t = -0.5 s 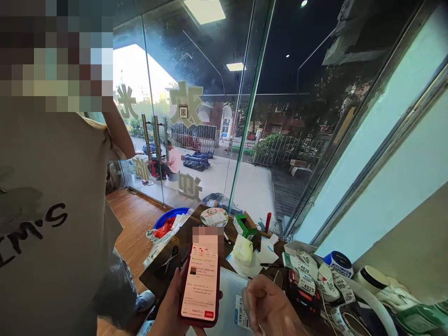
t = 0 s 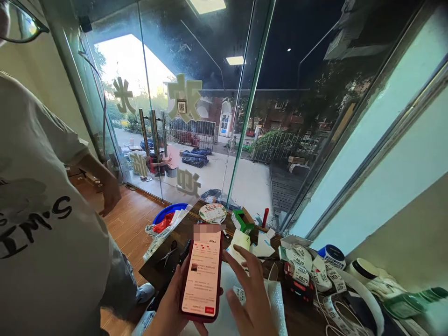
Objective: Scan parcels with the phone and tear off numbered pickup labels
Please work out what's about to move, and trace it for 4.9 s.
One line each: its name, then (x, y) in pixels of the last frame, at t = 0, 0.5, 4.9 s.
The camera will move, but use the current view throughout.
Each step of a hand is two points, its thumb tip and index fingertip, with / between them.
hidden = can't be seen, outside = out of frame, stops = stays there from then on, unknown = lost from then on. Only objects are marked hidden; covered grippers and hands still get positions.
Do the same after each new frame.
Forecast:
red-cased smartphone: (202, 274) (204, 277) (199, 288)
left hand: (184, 264)/(189, 257) (181, 265)/(190, 259) (173, 278)/(189, 261)

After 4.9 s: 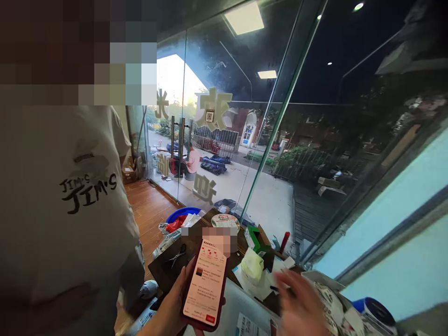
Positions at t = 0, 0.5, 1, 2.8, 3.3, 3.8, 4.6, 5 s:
red-cased smartphone: (206, 283) (212, 300) (213, 304) (205, 308) (213, 316) (220, 306) stops
left hand: (186, 263)/(200, 255) (199, 279)/(202, 271) (196, 281)/(199, 276) (201, 290)/(205, 299) (207, 299)/(209, 309) (219, 334)/(219, 327) outside/(227, 319) outside/(223, 318)

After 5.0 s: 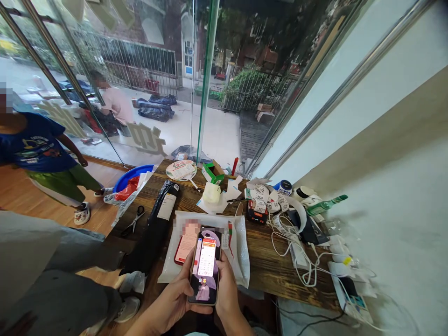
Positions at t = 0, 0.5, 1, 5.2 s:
dark-edged smartphone: (205, 267) (206, 269) (203, 271) (183, 276)
left hand: (192, 294)/(191, 250) (193, 298)/(192, 253) (188, 296)/(186, 252) (167, 331)/(174, 251)
right hand: (216, 260)/(212, 247) (210, 257)/(209, 249) (209, 295)/(206, 250) unknown

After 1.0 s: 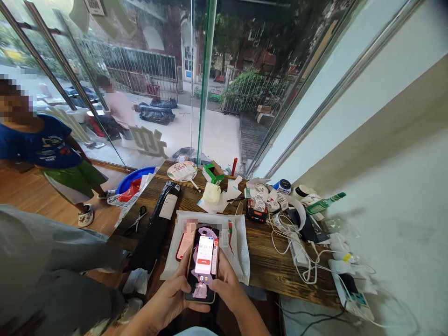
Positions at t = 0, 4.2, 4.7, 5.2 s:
dark-edged smartphone: (203, 264) (184, 268) stops
left hand: (189, 288)/(188, 249) (169, 317)/(176, 247) (167, 299)/(174, 246) (167, 297)/(175, 247)

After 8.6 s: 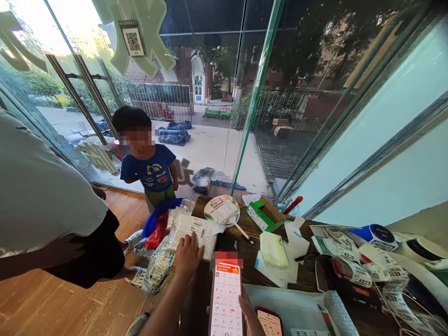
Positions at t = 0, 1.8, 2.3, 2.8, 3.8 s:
dark-edged smartphone: (227, 299) (191, 250) (197, 259) (213, 276) (251, 308)
small white parcel: (194, 233) (183, 228) (183, 228) (192, 231) (196, 233)
right hand: (237, 291)/(227, 278) (202, 235)/(193, 235) (208, 244)/(195, 247) (222, 260)/(209, 263) (218, 256)/(210, 254)

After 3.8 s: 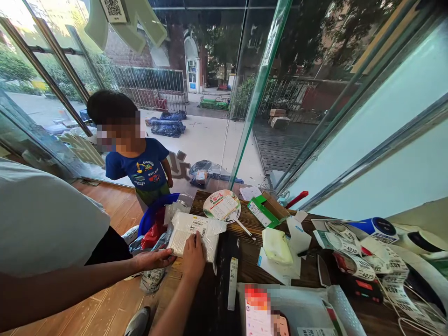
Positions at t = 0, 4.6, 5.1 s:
dark-edged smartphone: (258, 314) hidden outside
strip of numbered pickup labels: (367, 259) outside outside
left hand: (199, 242)/(198, 232) (390, 270)/(362, 250) outside
right hand: (220, 258)/(212, 256) (439, 272)/(410, 267) outside

